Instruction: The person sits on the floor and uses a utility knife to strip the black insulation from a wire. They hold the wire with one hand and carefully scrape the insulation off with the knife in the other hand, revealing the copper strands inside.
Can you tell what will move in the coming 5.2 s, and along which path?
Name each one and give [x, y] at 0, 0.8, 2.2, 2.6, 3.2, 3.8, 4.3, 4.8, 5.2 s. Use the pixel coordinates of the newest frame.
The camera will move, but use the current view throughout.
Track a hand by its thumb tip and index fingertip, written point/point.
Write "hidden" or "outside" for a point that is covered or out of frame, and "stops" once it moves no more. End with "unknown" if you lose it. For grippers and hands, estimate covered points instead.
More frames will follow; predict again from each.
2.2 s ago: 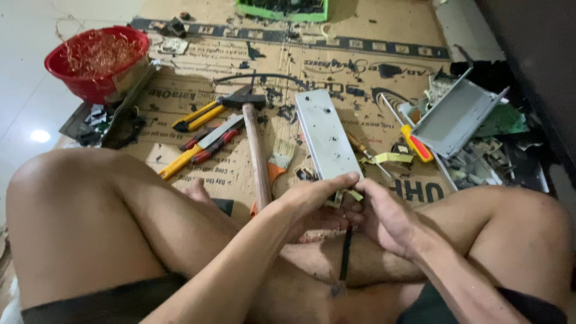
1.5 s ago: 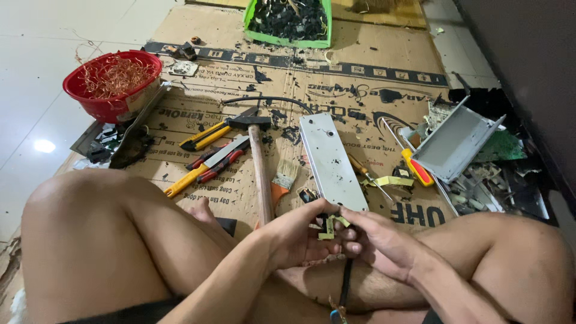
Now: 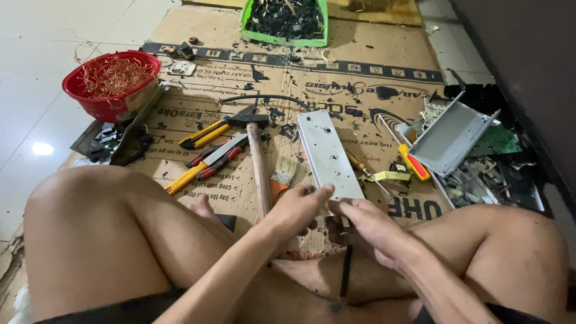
small transformer with black core: [331, 212] [332, 213] [342, 215] [337, 217] [333, 213] [331, 212] [330, 215] [332, 215] [335, 201]
left hand: [336, 188]/[326, 197] [330, 191]/[334, 215] [343, 201]/[336, 214] [337, 197]/[326, 216] [334, 198]/[333, 206] [334, 203]/[329, 207] [331, 200]/[321, 217] [337, 198]/[325, 217] [324, 187]/[329, 197]
right hand: [326, 201]/[325, 215] [338, 207]/[326, 206] [342, 210]/[342, 210] [341, 208]/[337, 209] [342, 209]/[339, 209] [337, 208]/[329, 210] [335, 215]/[328, 209] [344, 214]/[342, 216] [355, 202]/[359, 206]

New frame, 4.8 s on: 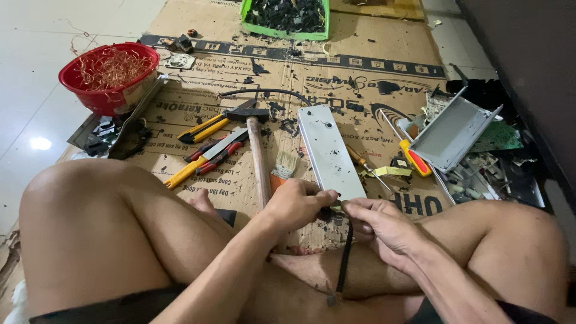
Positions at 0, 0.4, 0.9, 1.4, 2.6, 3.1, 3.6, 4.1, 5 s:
small transformer with black core: [331, 210] [334, 196] [301, 146] [295, 175] [329, 206] [330, 205] [309, 195] [320, 208] [357, 185]
crumpled yellow tape strip: hidden [349, 202] [402, 188] [362, 224] stops
left hand: [337, 192]/[325, 212] [324, 182]/[329, 192] [288, 134]/[307, 146] [288, 169]/[295, 176] [323, 207]/[324, 217] [327, 208]/[324, 217] [305, 190]/[311, 202] [311, 190]/[317, 214] [301, 194]/[300, 196]
right hand: [344, 209]/[342, 211] [354, 197]/[359, 201] [404, 176]/[400, 184] [358, 186]/[365, 173] [332, 204]/[336, 207] [363, 198]/[356, 198] [362, 196]/[375, 181] [327, 215]/[323, 211] [351, 195]/[353, 184]

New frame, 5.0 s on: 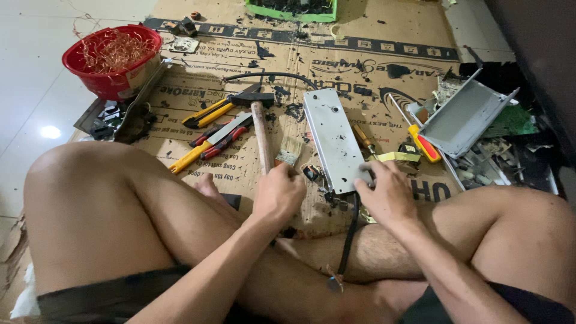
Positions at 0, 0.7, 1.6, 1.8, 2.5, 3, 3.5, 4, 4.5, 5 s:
left hand: [306, 179]/[306, 181] [328, 160]/[319, 170] [365, 157]/[349, 176] [341, 171]/[330, 179] [307, 208]/[304, 198] [309, 203]/[304, 202] [305, 202]/[302, 202] [345, 230]/[318, 232] [323, 222]/[323, 225] [309, 202]/[303, 201]
right hand: [358, 181]/[360, 170] [354, 179]/[358, 161] [470, 157]/[461, 155] [485, 160]/[452, 158] [338, 188]/[361, 156] [333, 194]/[361, 153] [331, 198]/[361, 156] [329, 189]/[365, 147] [340, 191]/[365, 151] [333, 188]/[362, 157]

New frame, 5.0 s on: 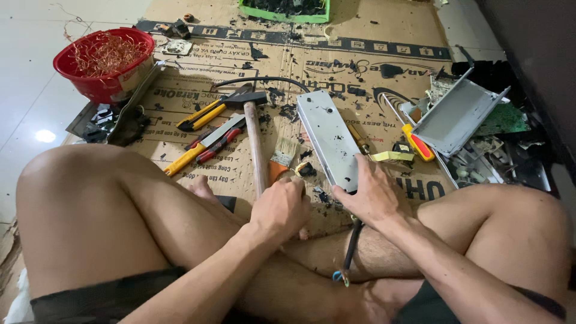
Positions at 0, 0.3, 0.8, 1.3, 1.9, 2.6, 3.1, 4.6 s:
wooden-handled hammer: [255, 142] [255, 142] [255, 142] [255, 142] [255, 142] [255, 142] [255, 142] [215, 121]
yellow-handled knife with long blade: [200, 148] [200, 148] [200, 148] [200, 148] [200, 148] [200, 148] [200, 148] [220, 127]
small yellow-taped coil: [305, 169] [305, 169] [324, 183] [328, 182] [324, 194] [313, 181] [381, 160] [357, 173]
left hand: [305, 202]/[300, 201] [302, 186]/[295, 172] [317, 196]/[318, 182] [329, 196]/[327, 178] [326, 208]/[328, 191] [322, 188]/[310, 181] [282, 206]/[282, 198] [235, 141]/[211, 133]
right hand: [328, 187]/[357, 156] [338, 186]/[354, 160] [330, 176]/[331, 165] [329, 187]/[336, 183] [335, 196]/[334, 196] [342, 187]/[341, 174] [390, 154]/[377, 162] [365, 171]/[354, 163]

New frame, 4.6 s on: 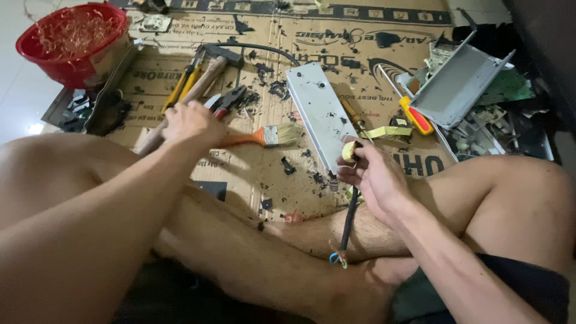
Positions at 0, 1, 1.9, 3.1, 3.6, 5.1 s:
yellow-handled knife with long blade: [203, 110] [342, 163] [347, 170] [318, 203] [299, 180] [338, 168]
small yellow-taped coil: [351, 151] [355, 154] [343, 155] [346, 155] [340, 160] [357, 154]
left hand: [221, 124]/[196, 117] [345, 163]/[341, 154] [337, 168]/[337, 146] [345, 168]/[333, 145] [338, 160]/[324, 164] [337, 164]/[335, 153]
right hand: [359, 148]/[347, 140] [356, 158]/[354, 149] [338, 165]/[342, 154] [346, 159]/[340, 151] [341, 165]/[339, 150] [367, 151]/[351, 152]

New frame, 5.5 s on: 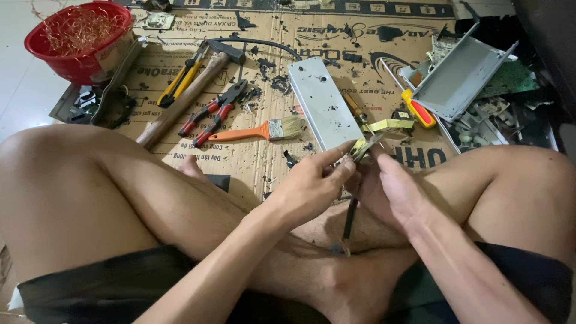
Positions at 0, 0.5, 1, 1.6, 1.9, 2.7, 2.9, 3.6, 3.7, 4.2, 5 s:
yellow-handled knife with long blade: [347, 160] [362, 165] [326, 161] [341, 165] [348, 167] [343, 160] [342, 163] [346, 165] [347, 165] [346, 151] [351, 156]
small yellow-taped coil: [360, 148] [370, 151] [364, 150] [354, 148] [358, 149] [357, 154] [354, 154] [357, 154] [359, 155] stops
left hand: [348, 162]/[353, 142] [364, 172]/[366, 147] [338, 151]/[330, 135] [345, 161]/[342, 140] [355, 161]/[346, 140] [349, 153]/[347, 145] [354, 158]/[348, 147] [357, 165]/[350, 146] [356, 165]/[350, 147] [348, 155]/[351, 143] [354, 165]/[360, 147]
right hand: [365, 141]/[348, 140] [376, 139]/[359, 147] [379, 139]/[350, 146] [360, 157]/[350, 154] [365, 151]/[354, 159] [361, 153]/[360, 163] [360, 157]/[358, 164] [361, 159]/[360, 163] [361, 155]/[357, 160] [363, 154]/[354, 160] [366, 155]/[363, 160]

